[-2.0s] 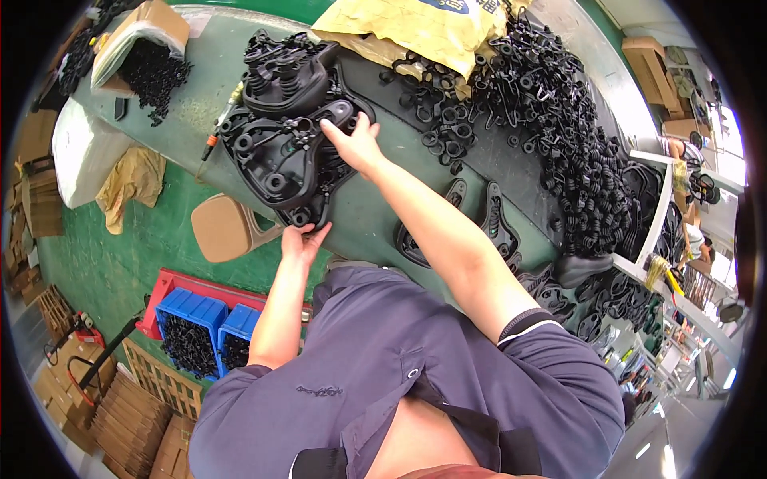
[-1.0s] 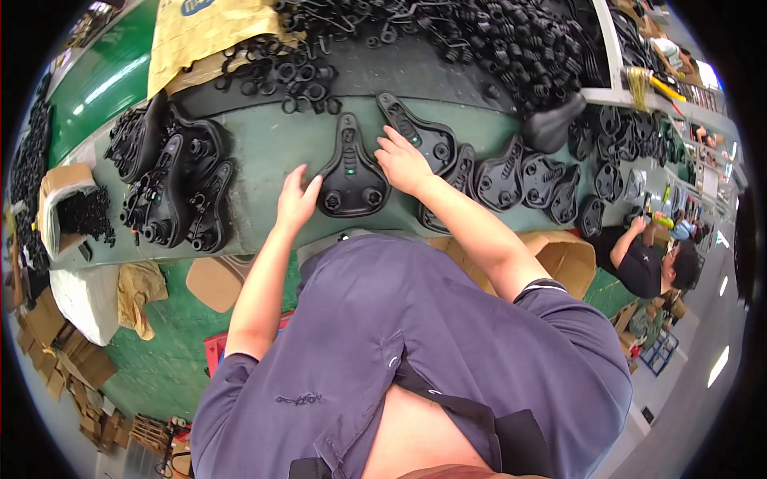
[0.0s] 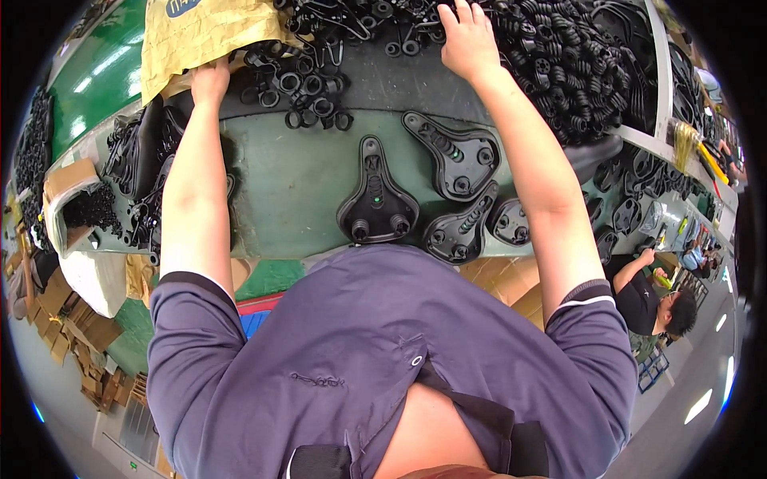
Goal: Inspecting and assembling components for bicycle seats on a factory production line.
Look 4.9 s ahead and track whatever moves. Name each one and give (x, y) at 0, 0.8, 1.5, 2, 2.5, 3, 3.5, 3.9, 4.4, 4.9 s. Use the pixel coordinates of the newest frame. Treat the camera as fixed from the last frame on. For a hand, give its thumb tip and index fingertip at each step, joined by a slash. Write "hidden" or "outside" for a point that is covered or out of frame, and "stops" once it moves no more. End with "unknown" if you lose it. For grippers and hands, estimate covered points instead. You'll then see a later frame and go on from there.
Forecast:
black bicycle saddle shell: (376, 199) (376, 199) (376, 199) (376, 199) (376, 199) (376, 199) (383, 205) (384, 185) (383, 198) (281, 224)
black metal saddle rail with clamp: (455, 12) (507, 128) (468, 223) (477, 237) (412, 185) (410, 198) (386, 214) (389, 194) (385, 201) (279, 222)
black plastic double-ring spacer: hidden (311, 65) (308, 195) (318, 203) (361, 223) (363, 220) (356, 210) hidden hidden hidden
left hand: (222, 54)/(204, 49) (312, 63)/(303, 70) (297, 202)/(304, 204) (323, 211)/(309, 193) (362, 236)/(363, 214) (361, 231)/(364, 211) (370, 220)/(354, 194) (383, 191)/(364, 184) (340, 194)/(327, 187) (287, 246)/(288, 239)
right hand: (447, 36)/(443, 6) (488, 123)/(501, 134) (445, 212)/(463, 193) (458, 213)/(472, 193) (404, 145)/(400, 153) (397, 164)/(413, 174) (368, 202)/(397, 165) (371, 197)/(398, 164) (383, 198)/(399, 168) (334, 239)/(334, 207)

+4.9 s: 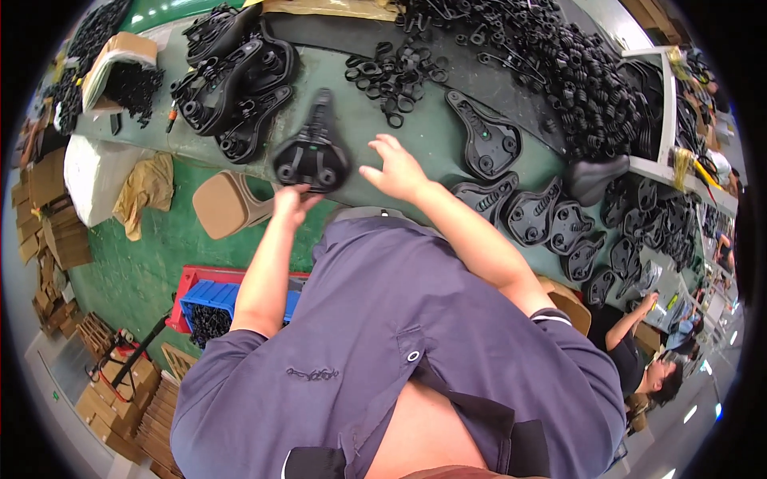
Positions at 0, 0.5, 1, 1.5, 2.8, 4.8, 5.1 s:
black bicycle saddle shell: (313, 150) (295, 123) stops
black bicycle saddle shell: (485, 138) (476, 141) (415, 151) (409, 153) (434, 143) stops
black bicycle saddle shell: (483, 199) (483, 199) (472, 210) (490, 162) (503, 155) stops
black metal saddle rail with clamp: (314, 144) (299, 119) stops
black metal saddle rail with clamp: hidden hidden hidden hidden hidden (551, 130) (524, 121)
black plastic double-ring spacer: hidden hidden hidden hidden hidden (366, 56) (397, 60)
left hand: (304, 185)/(306, 181) (336, 167)/(336, 171) (387, 142)/(383, 125) (383, 152)/(376, 135) (418, 154)/(418, 132) (362, 70)/(359, 50) (401, 63)/(394, 51)
right hand: (362, 171)/(372, 145) (485, 141)/(512, 127) (483, 178)/(511, 182) (500, 124)/(515, 115) (436, 163)/(442, 145) (560, 125)/(554, 124) (514, 126)/(527, 112)

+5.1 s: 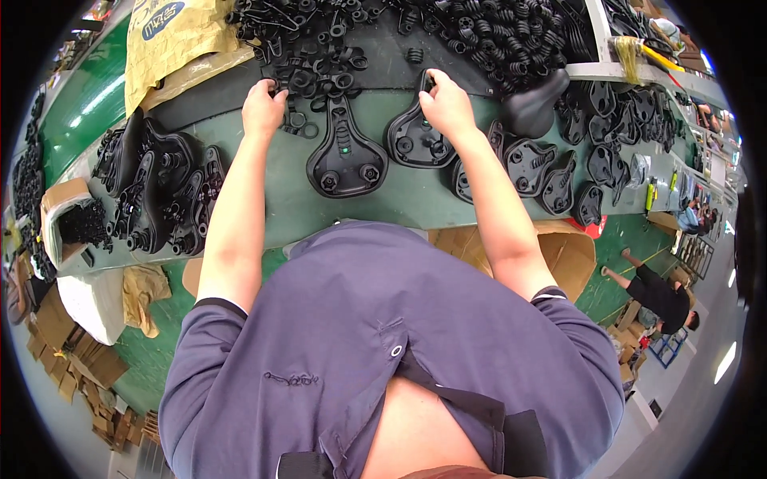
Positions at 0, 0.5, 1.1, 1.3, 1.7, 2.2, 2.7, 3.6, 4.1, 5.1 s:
black bicycle saddle shell: (345, 154) (345, 154) (345, 154) (345, 154) (345, 154) (345, 154) (339, 157) (348, 155) (291, 144) (198, 104)
black bicycle saddle shell: (421, 132) (421, 132) (421, 132) (421, 132) (421, 132) (421, 132) (421, 132) (421, 132) (421, 132) (356, 174)
black metal saddle rail with clamp: (428, 86) (420, 94) (419, 108) (398, 127) (371, 120) (380, 114) (334, 149) (347, 140) (284, 140) (192, 103)
black plastic double-ring spacer: (278, 90) (298, 77) (341, 177) (339, 179) (333, 179) (333, 181) hidden hidden hidden hidden
left hand: (283, 91)/(271, 83) (310, 76)/(298, 66) (340, 190)/(347, 176) (335, 192)/(345, 176) (334, 190)/(335, 171) (332, 193)/(336, 172) (322, 190)/(317, 162) (309, 150)/(301, 149) (315, 172)/(324, 164) (318, 158)/(312, 154)
right hand: (418, 97)/(428, 74) (424, 117)/(434, 86) (415, 118)/(428, 88) (390, 125)/(393, 131) (358, 98)/(362, 116) (366, 94)/(376, 110) (320, 158)/(341, 138) (344, 157)/(361, 119) (305, 140)/(310, 110) (373, 177)/(377, 160)

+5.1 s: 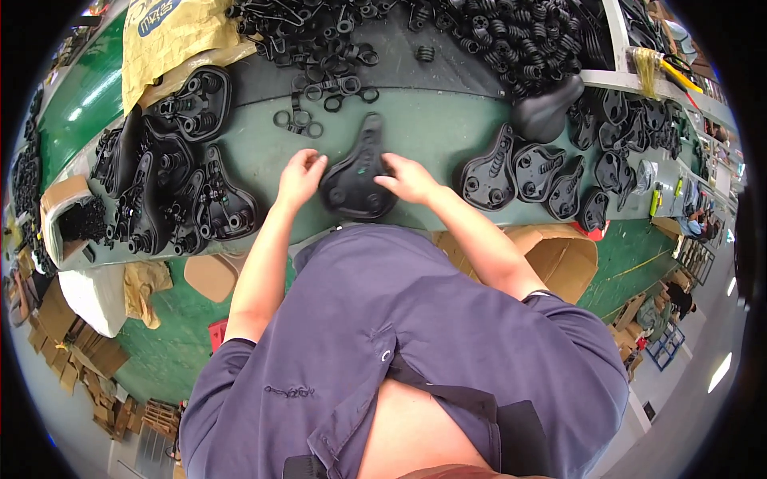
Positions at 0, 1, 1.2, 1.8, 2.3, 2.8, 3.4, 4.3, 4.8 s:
black bicycle saddle shell: (360, 176) (348, 164) stops
black coil spring: hidden (474, 49) (468, 63) (468, 69) (425, 122) (380, 129) (363, 182) (369, 185) (369, 185)
black coil spring: hidden hidden hidden (443, 64) (399, 110) (329, 185) stops
left hand: (321, 160)/(314, 154) (332, 149)/(321, 139) (328, 155)/(316, 144) (338, 170)/(335, 160) (365, 161)/(363, 143) (329, 193)/(325, 178) (332, 192)/(331, 169) (283, 136)/(283, 122) (297, 191)/(299, 195)
right hand: (377, 180)/(381, 161) (461, 56)/(484, 40) (457, 68)/(478, 55) (459, 74)/(478, 70) (408, 129)/(416, 104) (380, 140)/(372, 121) (360, 195)/(353, 173) (344, 91)/(352, 70) (280, 20)/(289, 32)

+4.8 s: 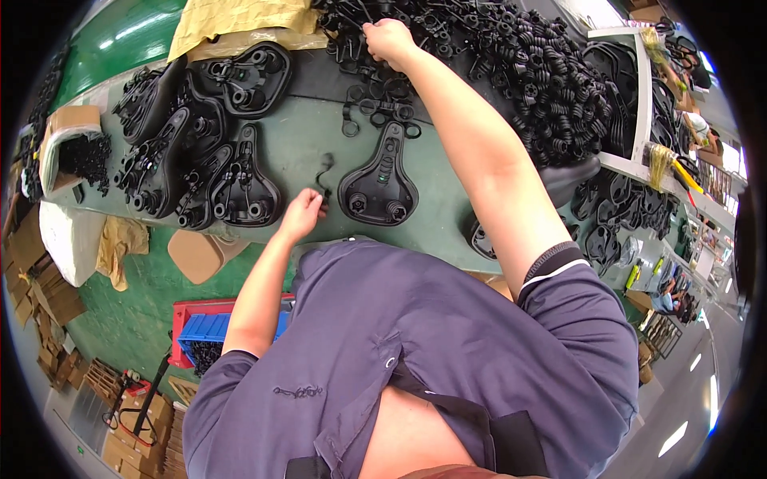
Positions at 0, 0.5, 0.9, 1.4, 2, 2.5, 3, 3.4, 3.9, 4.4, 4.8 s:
black bicycle saddle shell: (380, 181) (380, 181) (380, 181) (380, 181) (380, 181) (380, 182) (386, 173) (372, 188) (291, 131) (305, 129) (305, 129)
black bicycle saddle shell: (484, 237) (484, 237) (484, 237) (484, 237) (484, 237) (484, 237) (484, 237) (484, 237) (484, 237) (489, 223) (394, 212)
black bicycle saddle shell: (539, 229) (539, 229) (539, 229) (539, 229) (539, 229) (539, 229) (539, 229) (539, 229) (539, 229) (538, 236) (478, 223)
black metal saddle rail with clamp: (366, 22) (440, 90) (458, 219) (448, 208) (440, 188) (386, 188) (390, 172) (374, 191) (291, 130) (305, 125) (305, 125)
black plastic double-ring spacer: (324, 180) (321, 192) (318, 161) (364, 199) (358, 201) (360, 195) hidden hidden hidden hidden hidden
left hand: (319, 196)/(319, 200) (306, 190)/(304, 172) (294, 172)/(293, 162) (356, 211)/(367, 194) (355, 213)/(363, 192) (366, 208)/(362, 179) (386, 173)/(372, 161) (350, 207)/(350, 207) (288, 149)/(292, 147) (331, 181)/(328, 181) (385, 190)/(376, 169)
right hand: (362, 27)/(365, 42) (468, 103)/(468, 106) (468, 186)/(473, 178) (428, 202)/(463, 175) (431, 143)/(422, 153) (369, 177)/(401, 149) (379, 175)/(396, 152) (380, 198)/(398, 177) (355, 168)/(368, 142) (501, 220)/(513, 225) (411, 233)/(420, 222)

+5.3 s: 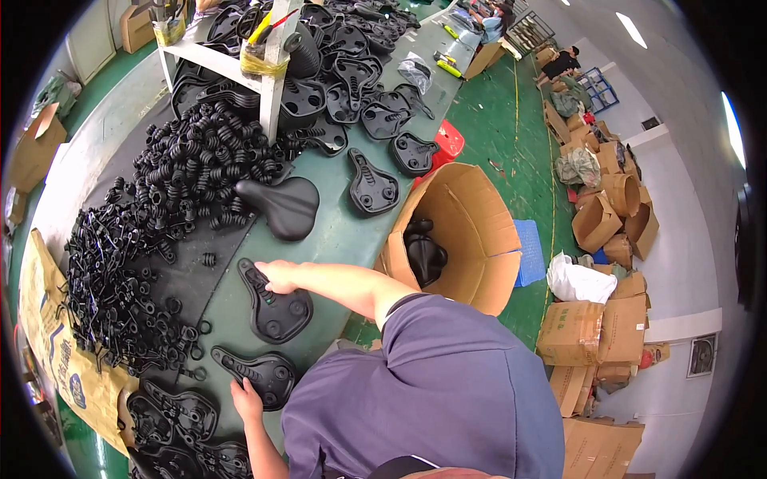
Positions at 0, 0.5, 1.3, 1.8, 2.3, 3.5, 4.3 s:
black bicycle saddle shell: (277, 305) (270, 295) (270, 295) (270, 295) (270, 295) (270, 295) (273, 276)
black coil spring: hidden (217, 208) (209, 253) (202, 259) (237, 360) (266, 372) (272, 368)
left hand: (243, 379)/(232, 378) (241, 376)/(230, 374) (238, 374)/(228, 372) (240, 373)/(228, 372) (230, 360)/(230, 351) (263, 386)/(256, 385) (203, 370)/(198, 364)
right hand: (265, 289)/(259, 269) (220, 235)/(212, 222) (220, 253)/(213, 238) (210, 274)/(203, 271) (244, 372)/(221, 366) (270, 374)/(272, 367) (288, 269)/(281, 259)

